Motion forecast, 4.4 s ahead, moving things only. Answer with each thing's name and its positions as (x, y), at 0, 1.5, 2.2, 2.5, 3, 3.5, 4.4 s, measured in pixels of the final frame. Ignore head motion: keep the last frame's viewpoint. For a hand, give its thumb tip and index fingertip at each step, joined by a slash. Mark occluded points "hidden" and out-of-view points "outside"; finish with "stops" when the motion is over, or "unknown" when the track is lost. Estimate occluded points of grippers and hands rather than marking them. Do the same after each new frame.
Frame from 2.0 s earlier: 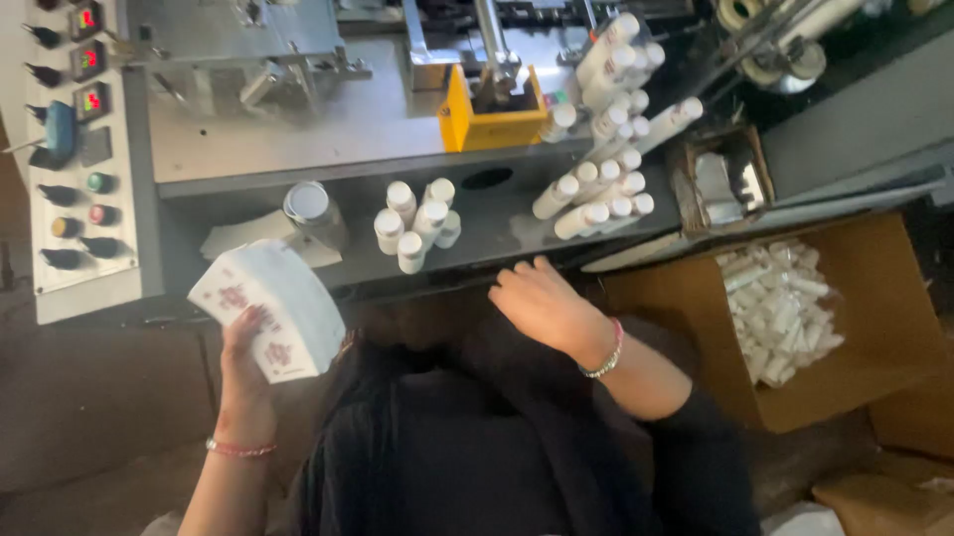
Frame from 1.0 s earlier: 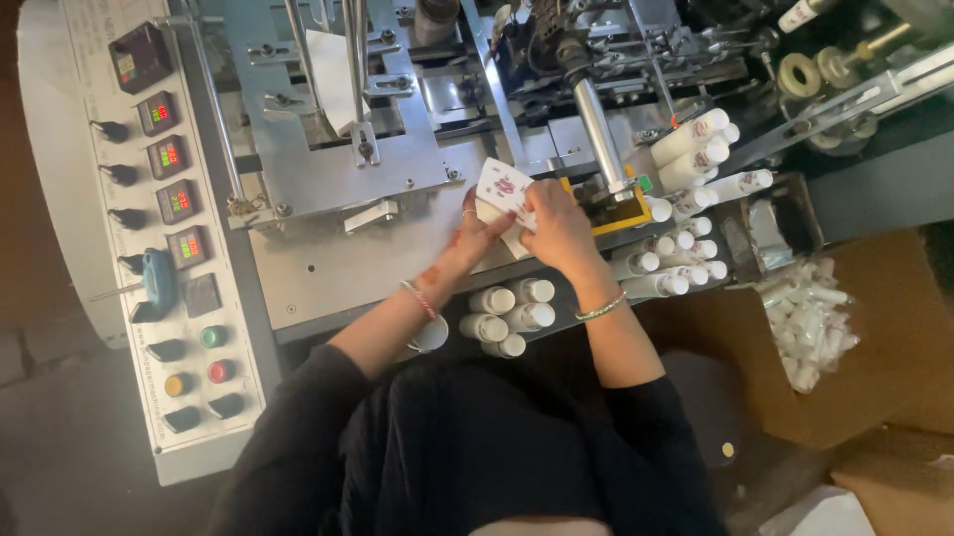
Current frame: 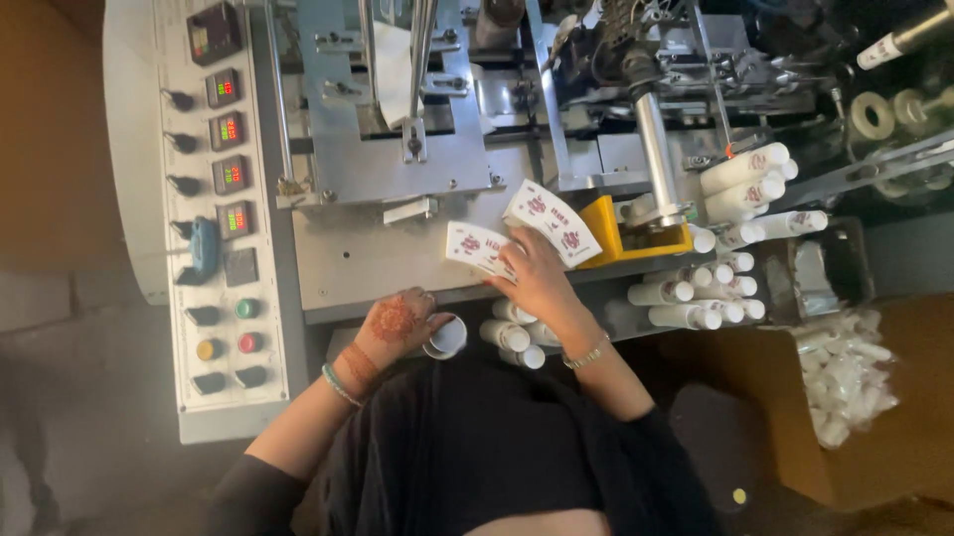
stack of printed paper cup blanks: (483, 249) (502, 231) stops
clear plastic bottle with purple cap: hidden (546, 78) (608, 93) (611, 91) (605, 90) outside outside
left hand: (451, 318)/(427, 312) (544, 63)/(550, 73) (597, 65)/(604, 70) (599, 63)/(605, 68) (598, 63)/(606, 65) outside (555, 310)/(567, 306)
right hand: (489, 282)/(507, 261) (603, 286)/(600, 280) (616, 322)/(615, 316) (615, 322)/(615, 317) (614, 322)/(613, 317) (617, 331)/(617, 329) (577, 403)/(566, 388)

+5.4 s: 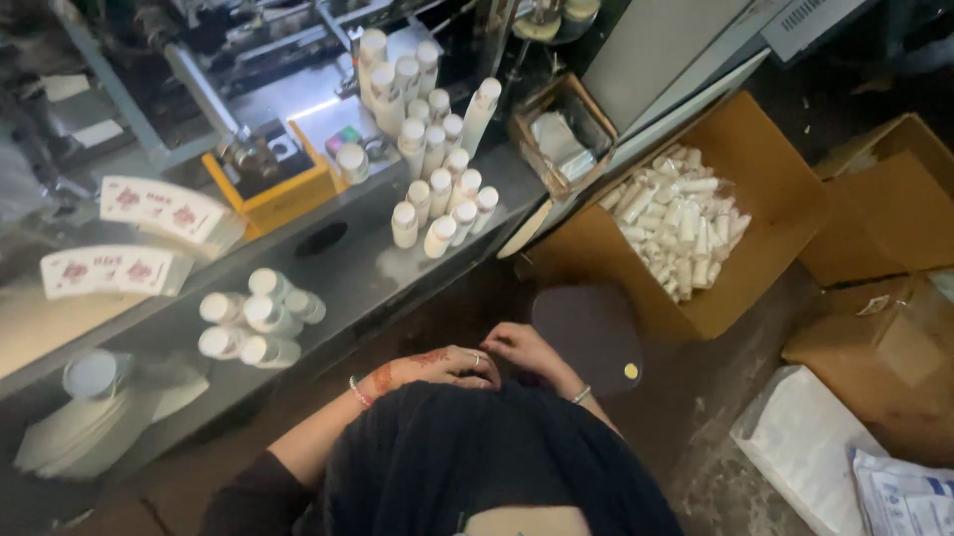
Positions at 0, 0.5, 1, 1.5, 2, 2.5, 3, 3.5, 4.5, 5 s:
long stack of white paper cups: hidden outside outside outside (612, 91) (526, 78) (515, 70) (515, 68) (505, 87) (505, 87)
stack of white paper cups: hidden hidden hidden outside outside outside outside outside (553, 58) (536, 151)
left hand: (486, 390)/(495, 389) (485, 239)/(493, 246) (493, 188)/(496, 190) (524, 193)/(521, 196) (529, 194)/(526, 201) (524, 206)/(519, 212) (515, 209)/(512, 213) (515, 207)/(511, 211) (487, 202)/(499, 213) (449, 234)/(467, 201)
right hand: (488, 344)/(486, 342) (597, 71)/(586, 84) outside outside (660, 123)/(651, 102) (534, 98)/(538, 75) (525, 82)/(510, 63) (528, 84)/(510, 79) unknown

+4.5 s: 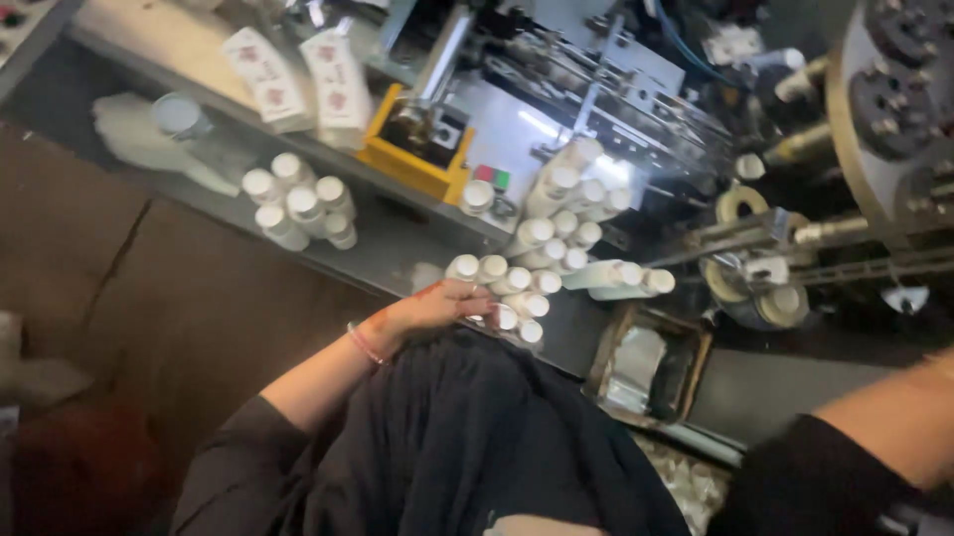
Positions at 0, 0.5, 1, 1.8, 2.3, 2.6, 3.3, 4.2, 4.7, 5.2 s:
stack of printed paper cup blanks: (265, 76) (265, 76) (265, 76) (265, 76) (265, 76) (265, 76) (284, 39) (295, 41) stops
bundle of printed paper cup blanks: hidden hidden hidden hidden hidden hidden hidden (187, 95) (131, 57) (150, 40)
stack of white paper cups: (649, 307) (557, 333) (490, 328) (564, 296) (584, 278) stops
left hand: (492, 308)/(492, 321) (428, 297)/(473, 293) (464, 286)/(496, 297) (337, 443)/(340, 420) (41, 352)/(79, 335) outside (179, 156)/(179, 177) (151, 81)/(178, 125) (101, 58)/(125, 70) (153, 69)/(187, 58)

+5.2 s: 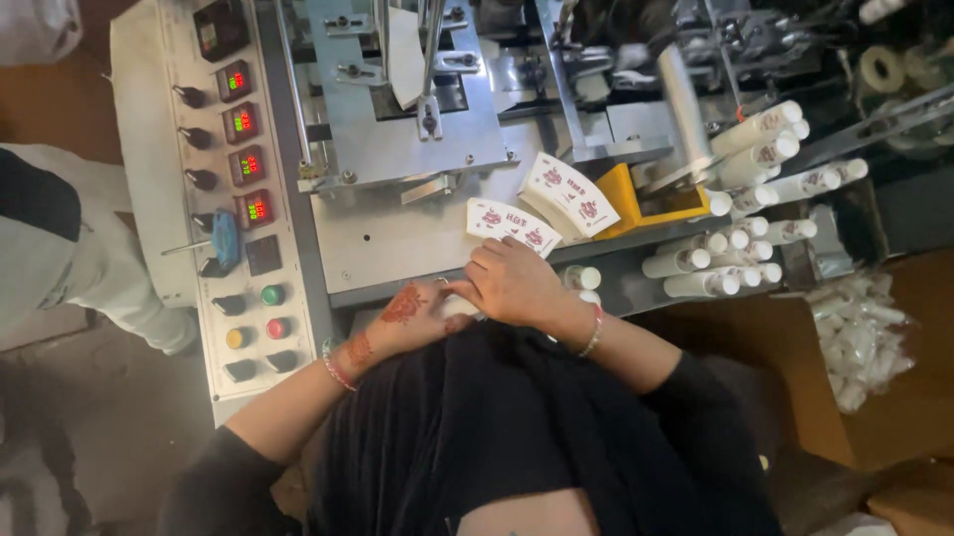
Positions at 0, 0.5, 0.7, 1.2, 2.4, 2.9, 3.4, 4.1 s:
bundle of printed paper cup blanks: (461, 304) (457, 273) (445, 259) (436, 257) (466, 241) (536, 260) (448, 247) (469, 262)
left hand: (469, 324)/(465, 296) (451, 276)/(453, 279) (424, 258)/(423, 246) (446, 275)/(450, 265) (515, 288)/(516, 254) unknown
right hand: (452, 293)/(480, 282) (474, 265)/(467, 243) (483, 247)/(484, 222) (512, 249)/(514, 228) (520, 263)/(546, 265) (543, 264)/(554, 267) (453, 236)/(452, 222) (539, 251)/(539, 232)

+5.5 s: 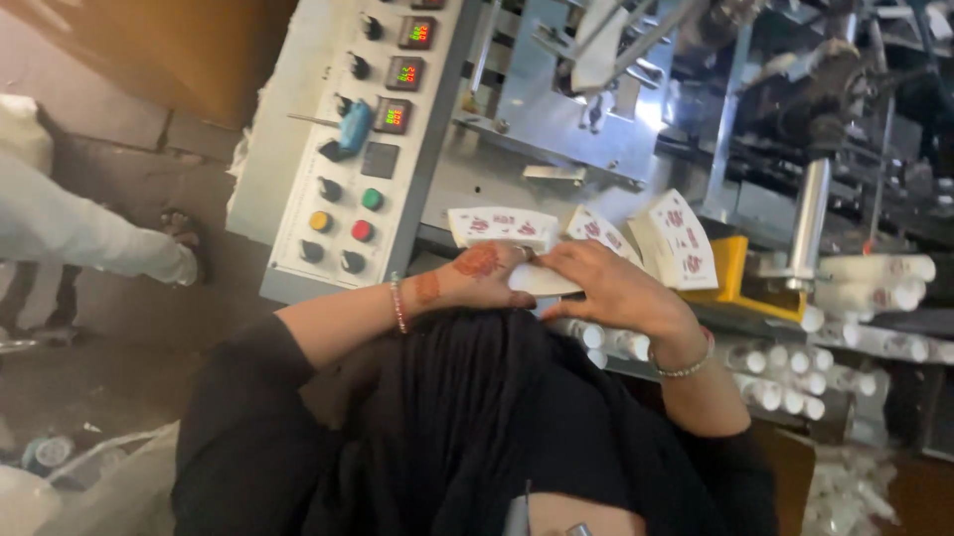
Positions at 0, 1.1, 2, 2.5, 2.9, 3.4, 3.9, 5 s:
bundle of printed paper cup blanks: (504, 228) (529, 242) (523, 221) (523, 221) (523, 221) (540, 229) (518, 250) (536, 237)
left hand: (536, 305)/(536, 268) (503, 267)/(500, 223) (562, 283)/(562, 283) (545, 334)/(525, 312) (530, 307)/(541, 275) (532, 243)/(524, 231) (510, 276)/(516, 221) (515, 252)/(520, 225)
right hand: (546, 306)/(544, 261) (561, 237)/(565, 225) (575, 298)/(588, 283) (570, 319)/(568, 309) (536, 285)/(558, 273) (539, 242)/(558, 219) (523, 278)/(535, 226) (600, 256)/(641, 164)

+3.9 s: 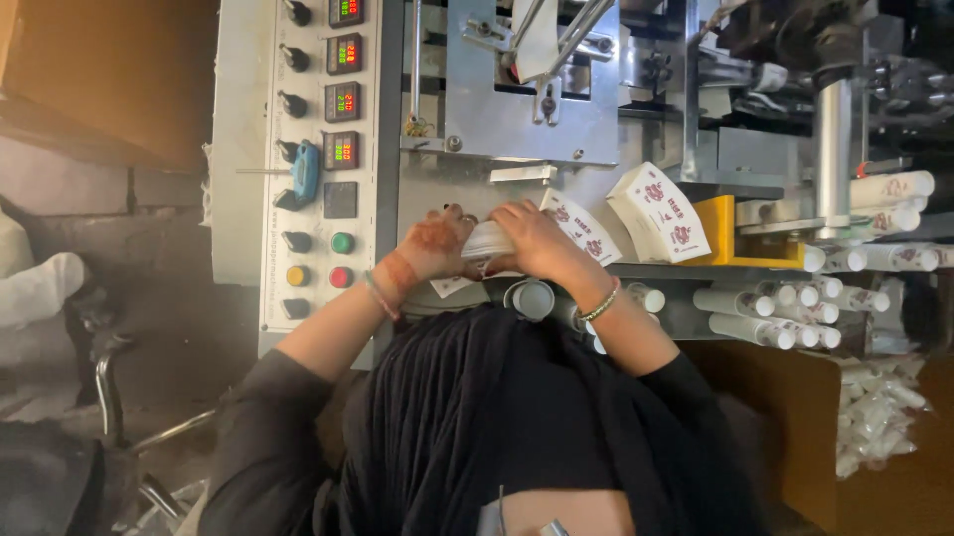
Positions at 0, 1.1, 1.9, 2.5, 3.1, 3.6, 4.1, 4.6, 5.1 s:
bundle of printed paper cup blanks: (483, 246) (498, 229) (500, 233) (491, 229) (495, 225) stops
left hand: (481, 273)/(475, 215) (481, 248)/(478, 221) (486, 244)/(484, 211) (483, 242)/(482, 208) (486, 239)/(483, 207) (482, 240)/(484, 207) (488, 231)/(482, 202) (480, 234)/(484, 203) (492, 248)/(488, 209)
right hand: (495, 272)/(495, 217) (551, 251)/(574, 144) (503, 257)/(497, 212) (498, 212)/(496, 213) (512, 223)/(497, 203) (511, 177)/(501, 192) (535, 208)/(509, 193) (553, 170)/(521, 176) (502, 251)/(504, 188)

